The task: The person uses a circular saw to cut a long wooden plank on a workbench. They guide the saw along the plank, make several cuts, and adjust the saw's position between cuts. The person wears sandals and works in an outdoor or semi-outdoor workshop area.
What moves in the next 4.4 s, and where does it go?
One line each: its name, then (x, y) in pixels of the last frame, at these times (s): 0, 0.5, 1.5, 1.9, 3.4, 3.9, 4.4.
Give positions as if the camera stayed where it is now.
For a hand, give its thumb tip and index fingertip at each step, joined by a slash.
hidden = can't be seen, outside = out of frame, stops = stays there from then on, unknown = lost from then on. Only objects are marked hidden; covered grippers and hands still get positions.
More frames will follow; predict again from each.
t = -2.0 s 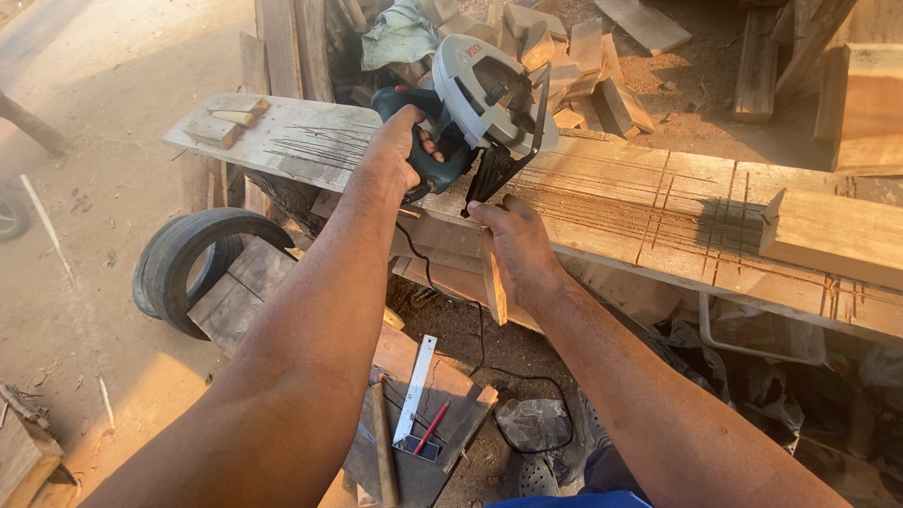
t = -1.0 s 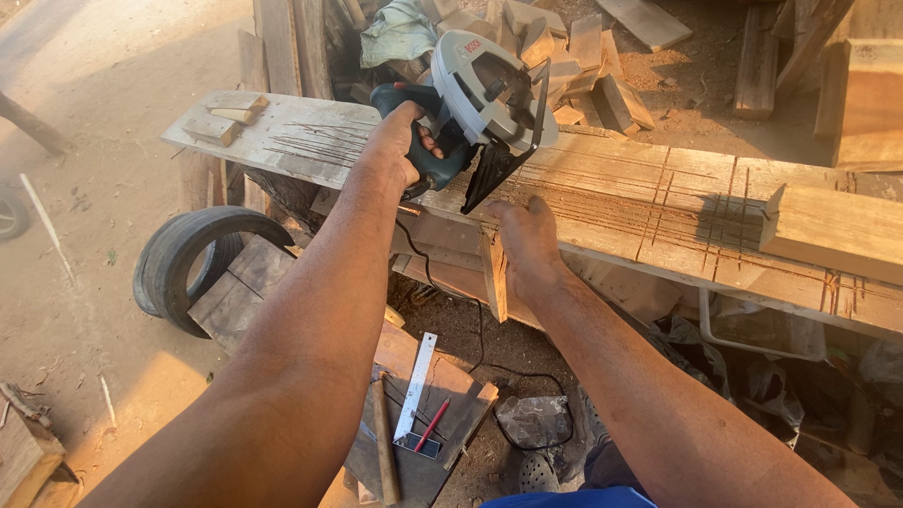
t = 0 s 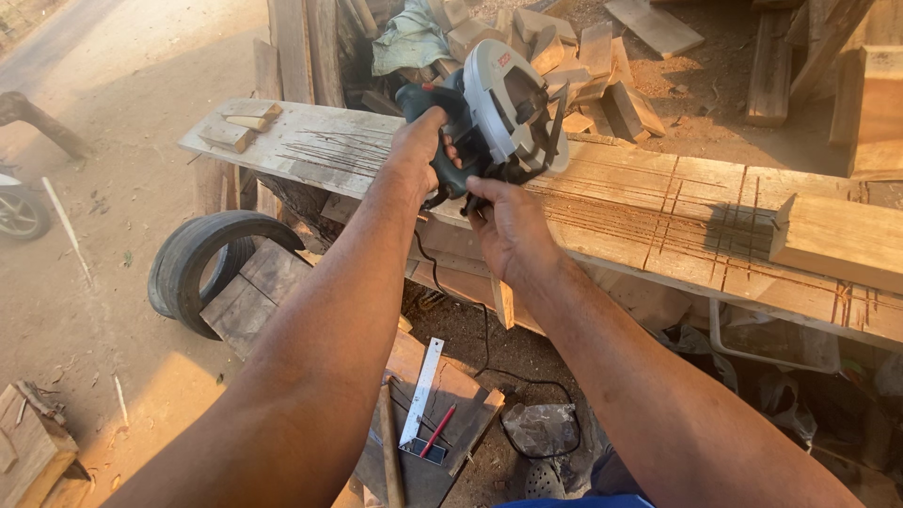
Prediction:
circular saw with power cord: (483, 120) (490, 114) (532, 116) (534, 111) (546, 110) stops
left hand: (446, 113)/(447, 121) (458, 106)/(456, 115) (514, 86)/(507, 99) (500, 55)/(515, 81) (534, 41)/(554, 70) stops
right hand: (470, 183)/(479, 180) (479, 173)/(481, 173) (556, 174)/(540, 173) (578, 172)/(553, 176) (594, 166)/(576, 172) (590, 168)/(574, 177) (579, 167)/(564, 176)

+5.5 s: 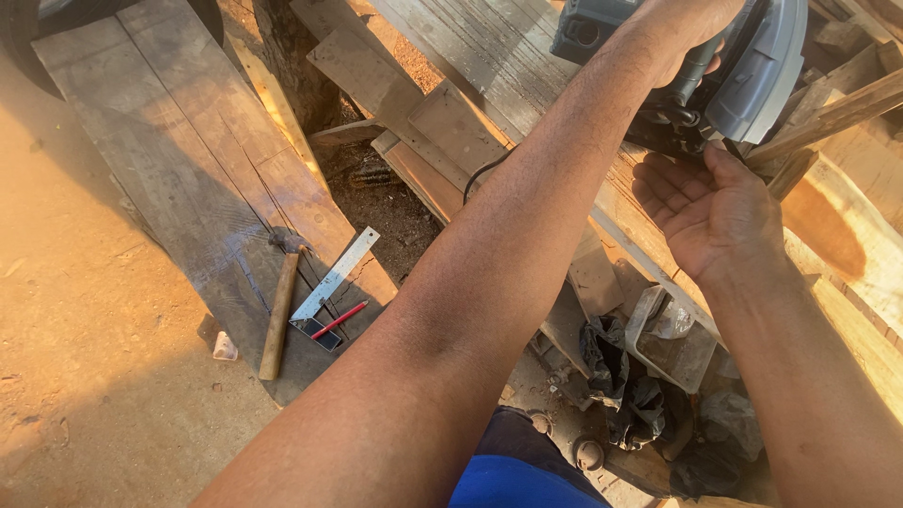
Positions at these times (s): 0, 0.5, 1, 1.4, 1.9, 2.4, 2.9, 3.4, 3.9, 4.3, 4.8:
circular saw with power cord: (703, 59) (704, 55) (705, 63) (694, 72) (701, 76) (697, 61) (682, 38) (620, 4) (649, 6) (690, 6) (705, 20)
left hand: outside/(736, 18) outside/(738, 15) outside/(739, 24) (735, 8)/(717, 39) (741, 4)/(722, 34) outside/(702, 5) outside outside outside outside outside
right hand: (716, 146)/(684, 145) (710, 146)/(682, 146) (704, 146)/(687, 142) (687, 146)/(671, 147) (690, 150)/(678, 155) (691, 116)/(689, 115) (666, 101)/(656, 100) (615, 64)/(640, 68) (639, 71)/(639, 110) (704, 62)/(685, 93) (702, 94)/(680, 107)

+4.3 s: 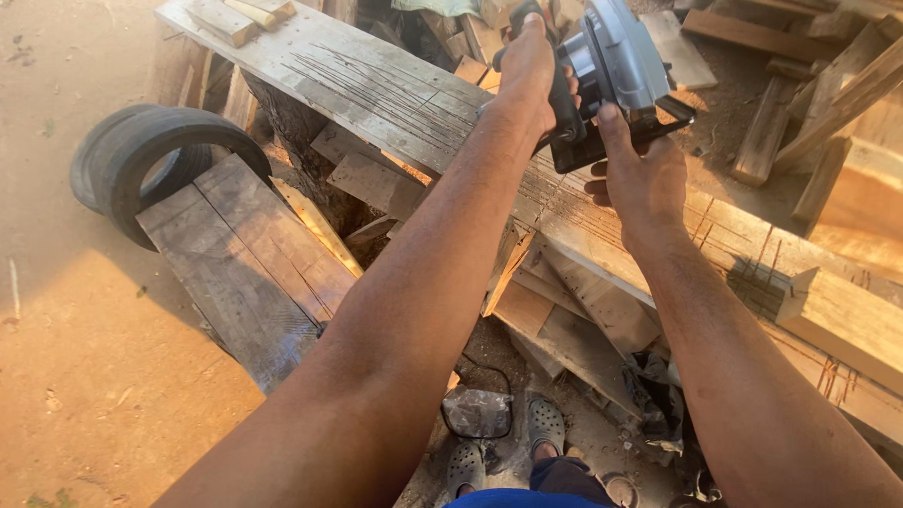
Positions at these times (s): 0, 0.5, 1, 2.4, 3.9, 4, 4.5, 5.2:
circular saw with power cord: (593, 78) (610, 84) (618, 81) (598, 87) (596, 146) (591, 143) (579, 150) (615, 260)
left hand: (532, 16)/(558, 43) (571, 10)/(599, 45) outside/(608, 38) (545, 17)/(568, 47) (553, 96)/(565, 133) (547, 106)/(563, 134) (525, 168)/(542, 164) (471, 224)/(476, 208)
right hand: (608, 119)/(611, 142) (623, 141)/(615, 153) (671, 154)/(724, 124) (618, 140)/(608, 152) (611, 228)/(606, 248) (627, 211)/(623, 233) (507, 141)/(523, 135) (599, 267)/(602, 260)

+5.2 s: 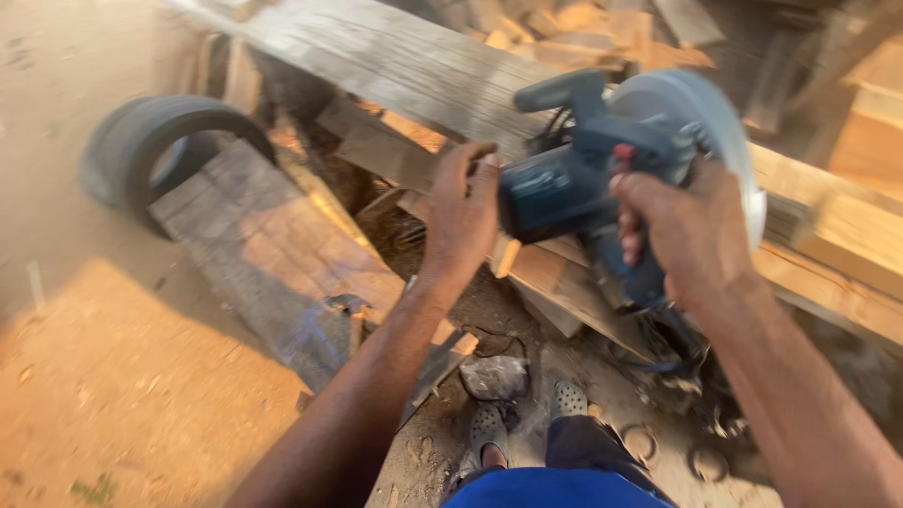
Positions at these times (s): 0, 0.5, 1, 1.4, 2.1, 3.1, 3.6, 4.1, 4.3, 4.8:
circular saw with power cord: (635, 176) (859, 437) outside outside outside outside outside outside outside outside
left hand: (492, 158)/(495, 145) (774, 245)/(759, 231) outside outside outside unknown
right hand: (620, 184)/(622, 180) (818, 440)/(799, 416) outside outside outside unknown

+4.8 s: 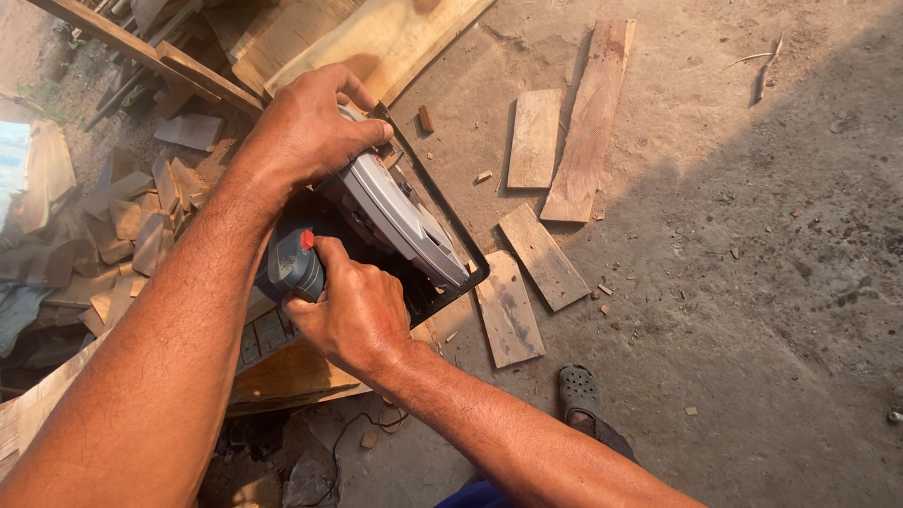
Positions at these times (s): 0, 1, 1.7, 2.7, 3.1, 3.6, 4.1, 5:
left hand: (383, 136)/(361, 110) (384, 141)/(367, 145) (384, 140)/(364, 145) (390, 127)/(366, 120) (382, 130)/(366, 128) (370, 141)/(358, 142) (367, 142)/(353, 142) (384, 132)/(366, 132)
right hand: (296, 300)/(312, 253) (274, 295)/(302, 249) (277, 296)/(304, 250) (271, 294)/(311, 244) (276, 302)/(308, 251) (274, 330)/(292, 263) (275, 329)/(286, 273) (285, 314)/(310, 249)

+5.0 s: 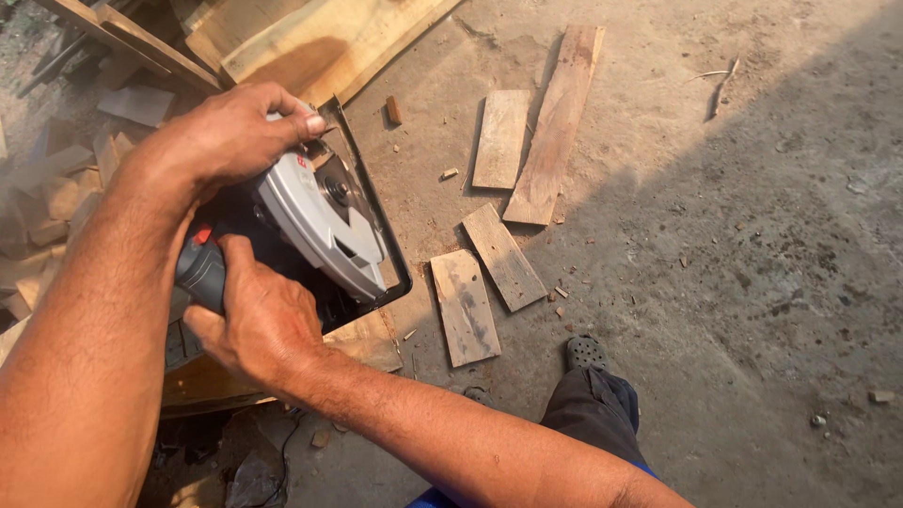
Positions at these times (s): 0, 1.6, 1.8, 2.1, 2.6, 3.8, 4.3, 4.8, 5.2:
circular saw with power cord: (293, 226) (262, 221) (258, 218) (261, 226) (266, 225) (240, 185) (218, 197) (229, 209) (205, 211)
right hand: (192, 318)/(228, 246) (220, 280)/(239, 233) (219, 286)/(236, 227) (233, 278)/(248, 238) (226, 299)/(230, 219) (276, 265)/(325, 247) (276, 276)/(310, 252) (286, 280)/(311, 269) (255, 260)/(280, 137)

